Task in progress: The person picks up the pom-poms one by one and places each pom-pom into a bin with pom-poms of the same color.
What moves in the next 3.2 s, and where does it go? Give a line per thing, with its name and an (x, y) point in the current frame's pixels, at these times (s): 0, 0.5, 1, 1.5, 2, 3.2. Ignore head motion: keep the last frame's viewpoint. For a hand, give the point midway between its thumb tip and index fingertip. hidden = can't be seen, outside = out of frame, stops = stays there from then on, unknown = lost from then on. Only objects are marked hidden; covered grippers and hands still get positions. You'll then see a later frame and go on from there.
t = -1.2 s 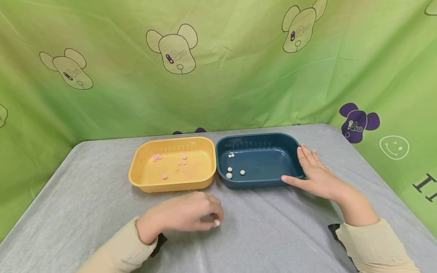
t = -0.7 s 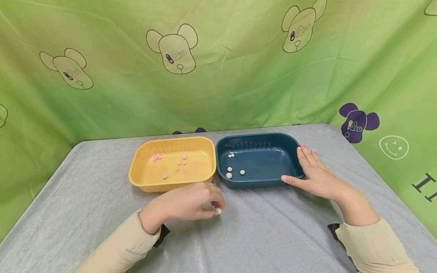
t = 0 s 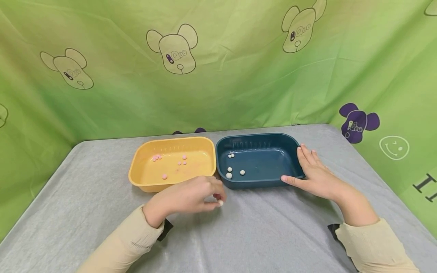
small white pom-pom: (221, 202) (221, 195) (223, 187) (223, 176) (223, 168) (226, 171)
left hand: (233, 203) (234, 195) (236, 188) (237, 177) (236, 170) (234, 162)

